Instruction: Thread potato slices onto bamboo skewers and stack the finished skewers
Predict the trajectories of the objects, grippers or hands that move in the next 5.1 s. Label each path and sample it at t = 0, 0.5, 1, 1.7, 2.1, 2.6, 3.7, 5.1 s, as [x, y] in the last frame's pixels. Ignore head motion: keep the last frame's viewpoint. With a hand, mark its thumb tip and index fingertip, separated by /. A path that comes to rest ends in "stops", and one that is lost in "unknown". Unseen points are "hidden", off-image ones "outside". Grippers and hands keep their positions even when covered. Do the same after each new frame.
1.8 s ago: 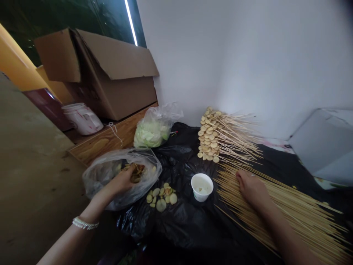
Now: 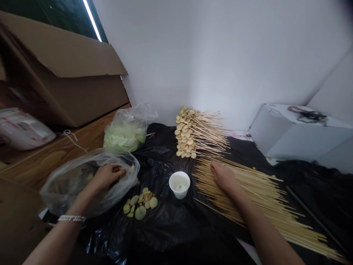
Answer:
handful of potato slices: [117, 171] [107, 177] [176, 173] [182, 187] stops
half-round potato slice: hidden hidden hidden hidden hidden [176, 152] [180, 157] [182, 160]
left hand: [127, 170]/[124, 172] [115, 169]/[112, 170] [177, 152]/[177, 159] [187, 165]/[188, 172] [187, 167]/[190, 177] [175, 153]/[174, 145] [180, 159]/[179, 157] [182, 161]/[182, 159]
right hand: [213, 168]/[212, 170] [213, 168]/[212, 169] [213, 168]/[212, 169] [213, 168]/[212, 169] [212, 168]/[212, 169] [212, 167]/[211, 169] [201, 168]/[195, 161] [198, 170]/[193, 165]

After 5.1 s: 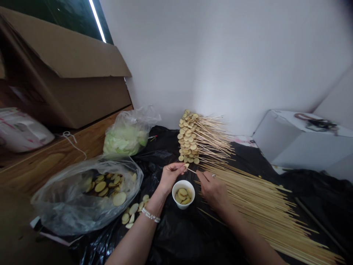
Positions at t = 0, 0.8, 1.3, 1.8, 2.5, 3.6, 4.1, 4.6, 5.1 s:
left hand: [187, 167]/[186, 164] [183, 164]/[184, 165] [185, 165]/[186, 166] [185, 165]/[187, 167] [185, 165]/[186, 167] [184, 165]/[184, 165] [185, 165]/[187, 167] [191, 170]/[192, 173] [184, 166]/[186, 168]
right hand: [203, 178]/[197, 172] [202, 178]/[197, 172] [202, 177]/[197, 171] [202, 177]/[196, 172] [201, 177]/[197, 173] [202, 177]/[197, 173] [202, 178]/[196, 174] [200, 178]/[195, 177] [201, 177]/[197, 179]

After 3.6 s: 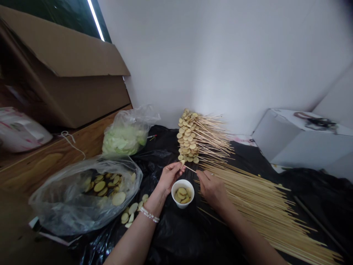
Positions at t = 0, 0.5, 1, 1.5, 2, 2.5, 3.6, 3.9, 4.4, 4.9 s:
bamboo skewer: [192, 170] [192, 170] [192, 172] [191, 170] [185, 169] [184, 174] [186, 169] [186, 168] [194, 164] [182, 177]
half-round potato slice: [183, 163] [184, 164] [190, 168] [182, 163] [189, 170] [189, 177] [192, 175] [192, 174] [198, 171] [187, 182]
left hand: [183, 164]/[184, 165] [184, 165]/[186, 166] [190, 169]/[191, 172] [184, 165]/[185, 168] [189, 172]/[190, 174] [184, 175]/[183, 176] [194, 183]/[194, 184] [193, 180]/[196, 179] [176, 159]/[179, 159] [177, 163]/[180, 166]
right hand: [201, 177]/[196, 172] [201, 177]/[196, 174] [200, 178]/[195, 176] [201, 177]/[197, 179] [194, 177]/[191, 179] [189, 187]/[187, 181] [197, 180]/[195, 171] [198, 179]/[196, 171] [199, 176]/[198, 170] [188, 187]/[185, 181]

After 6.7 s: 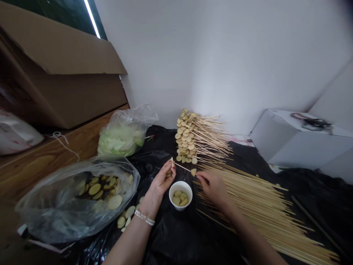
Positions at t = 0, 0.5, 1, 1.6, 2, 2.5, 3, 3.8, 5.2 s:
wedge-shaped potato slice: [172, 160] [172, 161] [174, 162] [174, 163] [175, 163] [175, 164] [177, 164] [178, 164] [187, 170]
left hand: [171, 164]/[170, 160] [173, 164]/[171, 159] [175, 163]/[173, 161] [174, 162]/[172, 164] [175, 164]/[175, 165] [177, 164]/[176, 167] [178, 165]/[178, 168] [180, 166]/[179, 170] [188, 172]/[187, 176]
right hand: [199, 176]/[195, 177] [199, 177]/[195, 178] [199, 177]/[195, 179] [198, 177]/[195, 181] [199, 178]/[195, 182] [198, 179]/[195, 184] [198, 179]/[196, 184] [198, 179]/[195, 185] [194, 179]/[190, 181]

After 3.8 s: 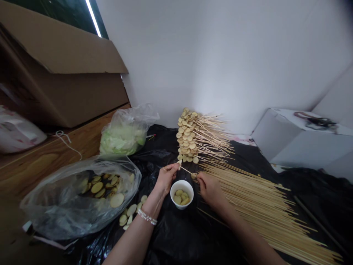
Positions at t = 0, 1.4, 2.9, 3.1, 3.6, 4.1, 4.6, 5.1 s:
wedge-shaped potato slice: [179, 163] [188, 169] [188, 170] [187, 171] stops
left hand: [181, 165]/[180, 169] [190, 171]/[188, 175] [173, 163]/[173, 160] [172, 163]/[173, 160] [173, 163]/[172, 160] [176, 163]/[175, 161] [172, 160]/[171, 160] [175, 161]/[173, 160]

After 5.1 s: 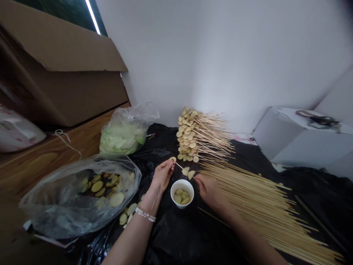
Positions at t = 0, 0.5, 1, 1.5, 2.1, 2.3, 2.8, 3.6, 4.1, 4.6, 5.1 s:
small round potato slice: [173, 160] [175, 160] [173, 160] [174, 160] [176, 162] [176, 162] [176, 162] [177, 163] [178, 164] [182, 166] [182, 166]
left hand: [176, 161]/[174, 160] [177, 161]/[175, 160] [174, 160]/[173, 158] [177, 161]/[175, 158] [179, 162]/[177, 160] [179, 163]/[177, 161] [180, 163]/[177, 161] [178, 163]/[177, 161] [180, 164]/[179, 163] [184, 166]/[183, 166] [184, 166]/[183, 166]

